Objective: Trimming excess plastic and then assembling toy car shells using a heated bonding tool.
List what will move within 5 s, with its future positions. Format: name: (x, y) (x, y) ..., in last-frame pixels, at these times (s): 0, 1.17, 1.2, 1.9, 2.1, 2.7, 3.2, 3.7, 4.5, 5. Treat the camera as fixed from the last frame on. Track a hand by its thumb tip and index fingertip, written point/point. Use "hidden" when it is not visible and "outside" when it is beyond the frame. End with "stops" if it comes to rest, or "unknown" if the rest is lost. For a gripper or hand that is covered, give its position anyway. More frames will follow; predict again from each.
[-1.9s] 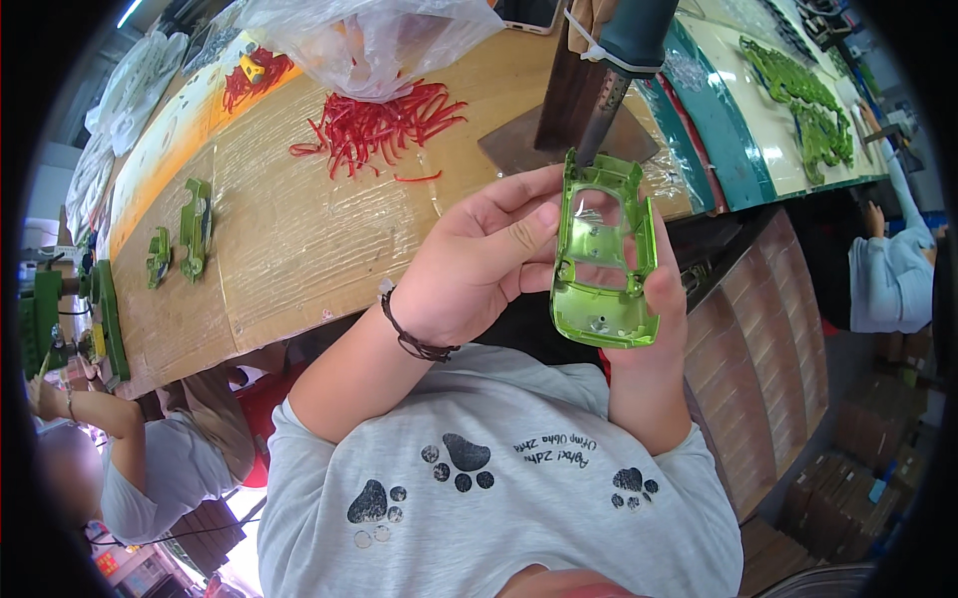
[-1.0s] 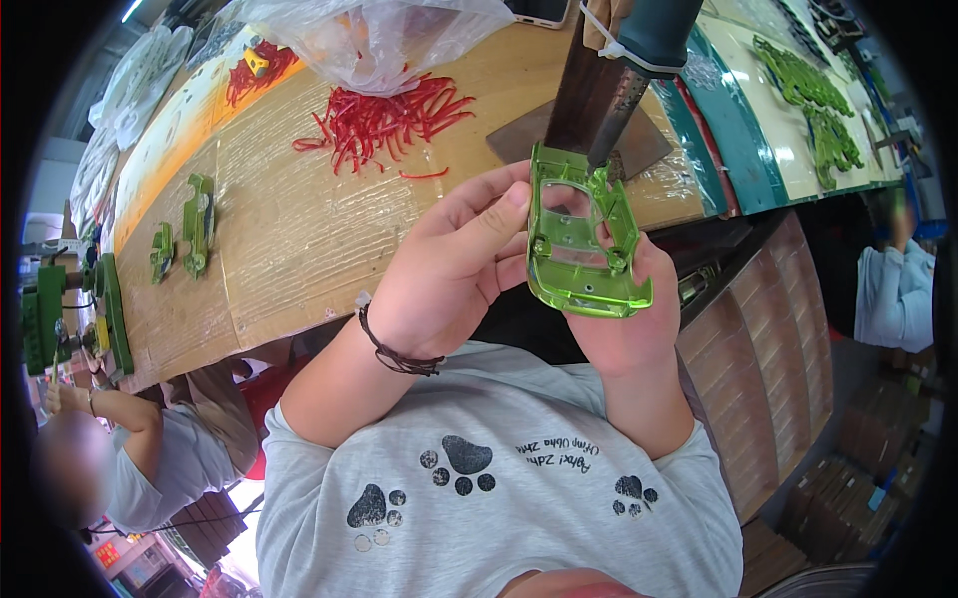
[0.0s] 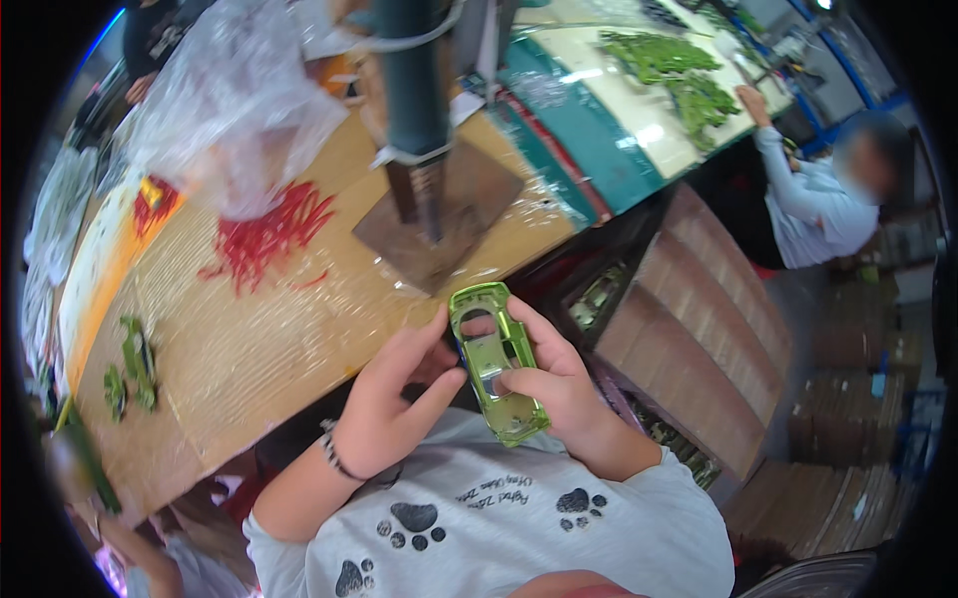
green toy car shell: (139, 363) (139, 363) (150, 381) (267, 470) (336, 467) (368, 472) (415, 462) (420, 458) (357, 491) (383, 495)
thin red plastic strip: (311, 281) (311, 281) (311, 281) (310, 290) (311, 304) hidden hidden hidden hidden hidden
left hand: (452, 384)/(457, 326) (161, 385)/(147, 376) (171, 383)/(155, 372) (312, 508)/(297, 419) (370, 495)/(353, 422) (392, 457)/(358, 396) (389, 448)/(372, 392) (389, 449)/(376, 396) (368, 469)/(335, 423) (389, 479)/(375, 428)
right hand: (506, 369)/(506, 283) (485, 366)/(476, 365) (466, 379)/(454, 381) (334, 278)/(338, 267) (342, 290)/(347, 284) (378, 416)/(365, 406) (398, 406)/(388, 397) (400, 412)/(387, 403) (359, 442)/(354, 435) (396, 434)/(391, 423)

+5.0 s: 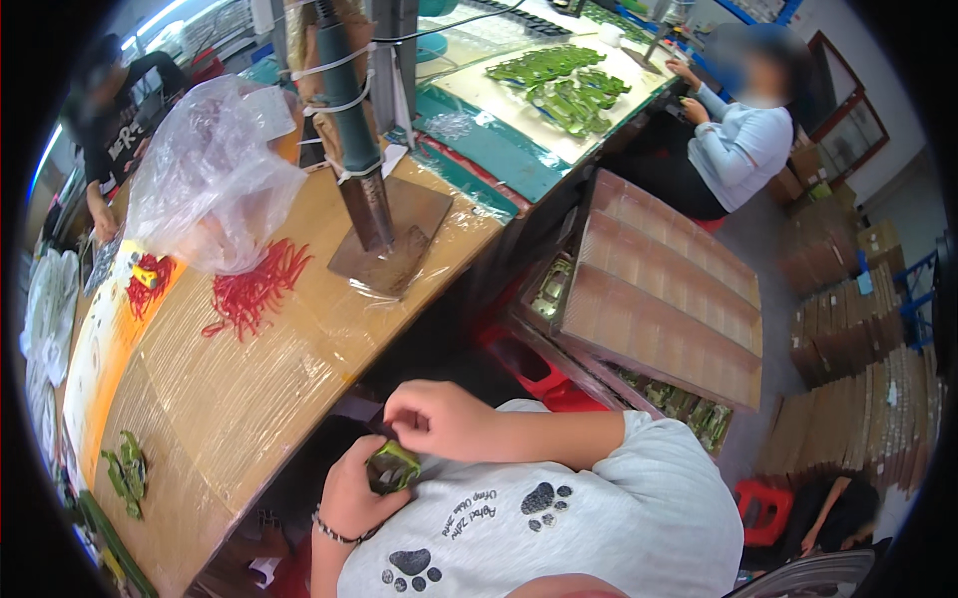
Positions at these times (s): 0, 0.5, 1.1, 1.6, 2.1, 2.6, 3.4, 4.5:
green toy car shell: (392, 466) (436, 429) (457, 407) (455, 380) (457, 380) (459, 380) (455, 348) (449, 344)
left hand: (406, 491)/(381, 443) (455, 459)/(423, 401) (479, 447)/(454, 371) (471, 411)/(447, 335) (467, 407)/(447, 342) (464, 407)/(450, 346) (424, 377)/(421, 334) (427, 367)/(422, 323)
right hand: (399, 438)/(392, 428) (456, 408)/(455, 406) (482, 381)/(491, 379) (484, 350)/(488, 347) (473, 354)/(490, 351) (481, 363)/(505, 355) (464, 332)/(448, 316) (470, 335)/(448, 313)

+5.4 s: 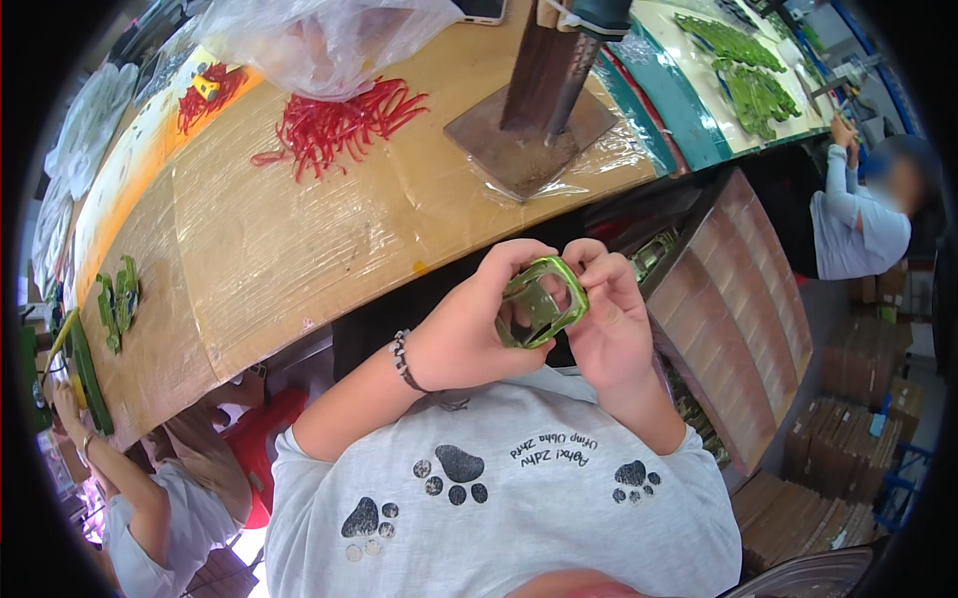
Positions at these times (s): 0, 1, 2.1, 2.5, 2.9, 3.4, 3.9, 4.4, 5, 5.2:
green toy car shell: (540, 302) (577, 223) (567, 212) (565, 213) (570, 295) (713, 137) hidden hidden hidden hidden
green toy car shell: (127, 293) (127, 293) (127, 293) (127, 293) (127, 293) (127, 293) (127, 293) (239, 268) (247, 303) (241, 332)
left hand: (543, 351)/(546, 251) (524, 207)/(538, 157) (510, 203)/(493, 153) (494, 190)/(489, 155) (523, 315)/(525, 242) (248, 223)/(226, 186) (251, 245)/(233, 238) (273, 310)/(251, 327) (317, 334)/(283, 317) (341, 331)/(266, 275)
right hand: (592, 307)/(573, 263) (639, 238)/(583, 156) (646, 197)/(530, 157) (635, 188)/(525, 161) (622, 299)/(558, 232) (727, 139)/(734, 128) (668, 203)/(695, 190) (358, 201)/(358, 169) (345, 166)/(354, 161) (342, 164)/(346, 157)

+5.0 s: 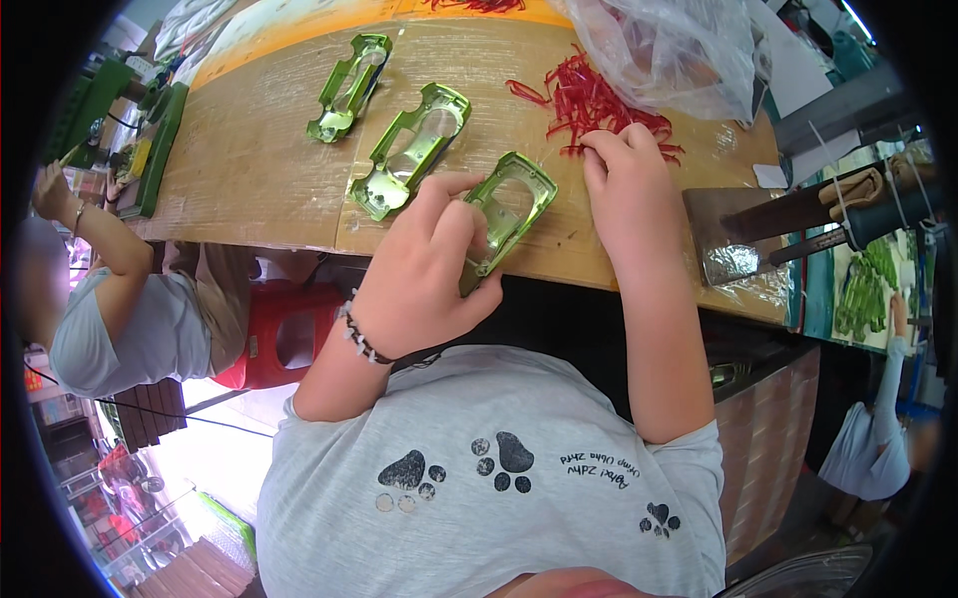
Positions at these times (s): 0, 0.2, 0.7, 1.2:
green toy car shell: (501, 218) (511, 246) (574, 298) (598, 328)
thin red plastic strip: hidden hidden (625, 152) (620, 305)
left hand: (480, 277)/(472, 244) (515, 293)/(496, 199) (548, 328)/(577, 236) (549, 332)/(597, 282)
right hand: (593, 157)/(600, 158) (592, 154)/(598, 150) (616, 153)/(616, 138) (636, 324)/(641, 301)

